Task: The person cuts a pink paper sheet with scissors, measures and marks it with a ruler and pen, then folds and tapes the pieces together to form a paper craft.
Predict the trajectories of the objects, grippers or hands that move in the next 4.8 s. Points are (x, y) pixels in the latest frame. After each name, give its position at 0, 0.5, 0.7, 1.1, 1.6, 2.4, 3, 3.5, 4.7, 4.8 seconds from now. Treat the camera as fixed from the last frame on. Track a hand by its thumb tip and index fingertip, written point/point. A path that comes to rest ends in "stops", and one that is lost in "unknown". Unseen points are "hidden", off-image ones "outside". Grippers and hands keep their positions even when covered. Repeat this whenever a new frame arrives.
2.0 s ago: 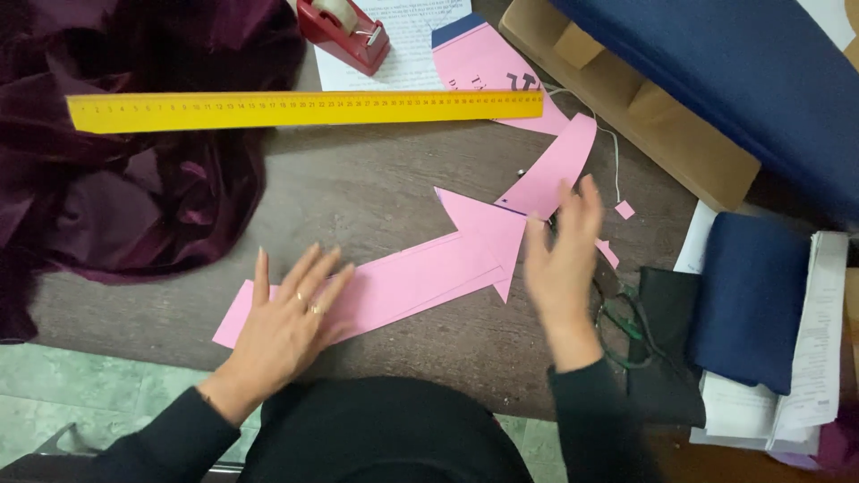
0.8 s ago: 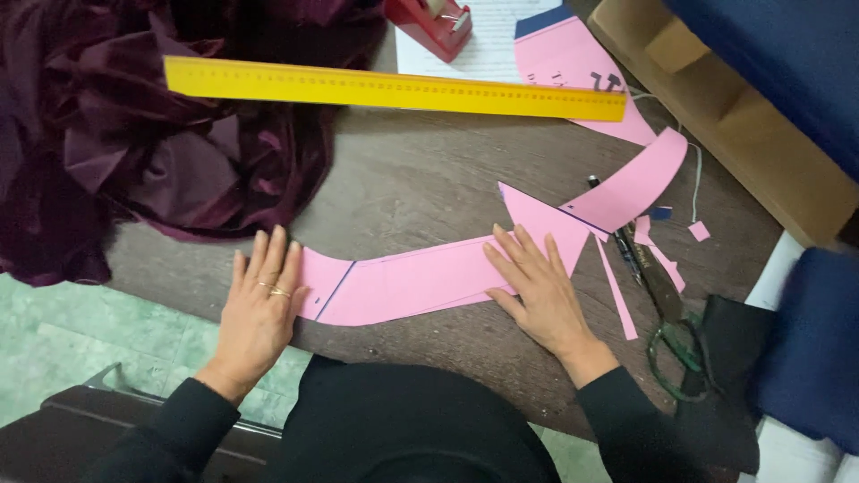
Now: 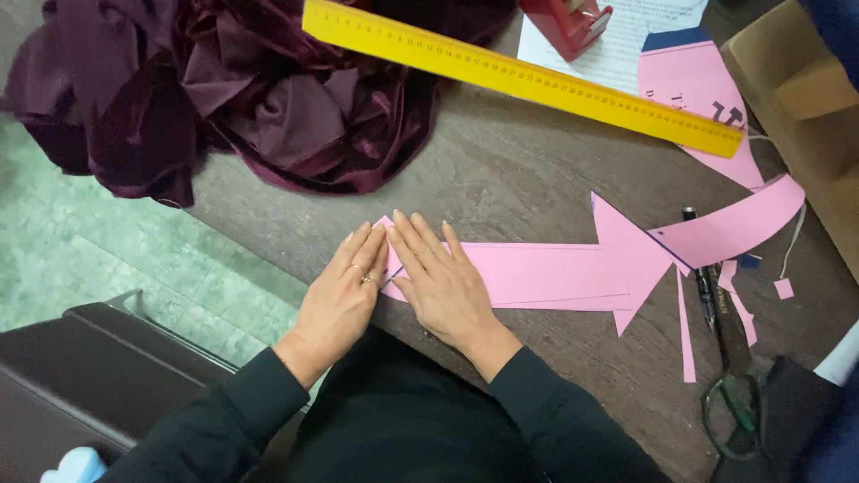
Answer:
long pink paper strip: (494, 275) (489, 272) (486, 272) (465, 270) (477, 274) (470, 270) stops
left hand: (375, 276)/(385, 240) (398, 288)/(405, 248) (411, 292)/(415, 247) (401, 289)/(437, 253) (395, 293)/(442, 262) (408, 295)/(457, 272) stops
right hand: (393, 278)/(388, 230) (405, 277)/(393, 232) (419, 291)/(418, 246) (466, 295)/(477, 251) (663, 277)/(657, 269) (613, 284)/(626, 288) (613, 283)/(624, 295) stops

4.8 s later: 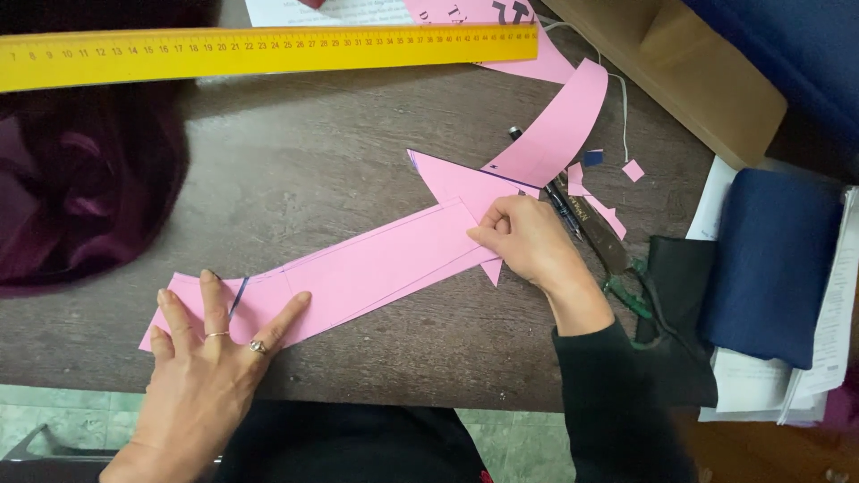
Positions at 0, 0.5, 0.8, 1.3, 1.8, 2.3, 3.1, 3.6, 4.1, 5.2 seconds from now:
long pink paper strip: (326, 283) (327, 282) (329, 284) (328, 283) (313, 281) (309, 266) stops
black pen: (550, 189) (550, 189) (550, 189) (550, 189) (550, 189) (550, 189) (550, 190) (651, 228) (551, 227) (563, 238)
curved tapered pink paper piece: (557, 131) (557, 131) (557, 131) (557, 131) (557, 131) (557, 131) (557, 131) (560, 104) (553, 113) (553, 113)
left hand: (251, 345)/(298, 295) (253, 345)/(300, 295) (253, 340)/(299, 294) (252, 340)/(300, 294) (355, 305)/(396, 267) (428, 259)/(461, 228) (438, 261)/(463, 236) (444, 273)/(473, 233) (452, 266)/(475, 231) (455, 269)/(474, 240)
right hand: (473, 234)/(489, 243) (474, 236)/(489, 242) (444, 234)/(451, 212) (423, 273)/(417, 240) (439, 263)/(435, 231) (457, 258)/(454, 243) (558, 222)/(566, 212) (613, 268)/(633, 283) (508, 213)/(501, 202) (519, 220)/(510, 218)

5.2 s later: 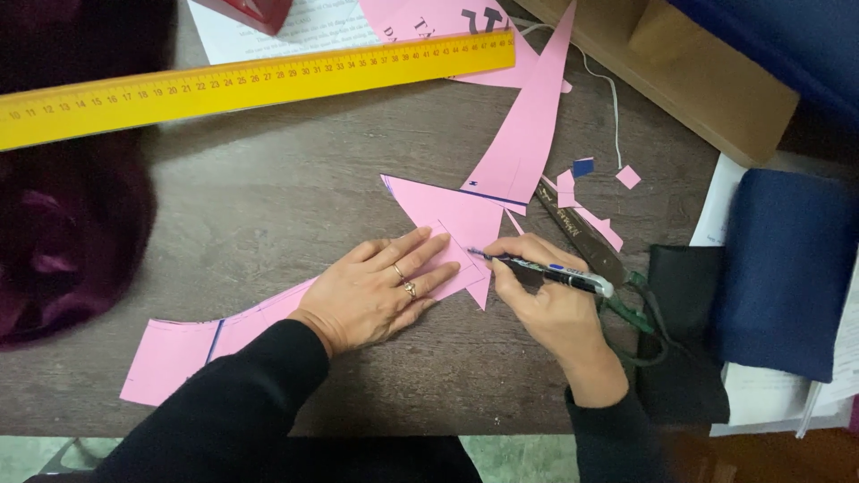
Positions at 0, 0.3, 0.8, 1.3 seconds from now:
black pen: (542, 270) (557, 287) (561, 293) (551, 226)
right hand: (495, 252)/(485, 251) (512, 274)/(502, 275) (516, 280)/(506, 281) (494, 226)/(487, 223)

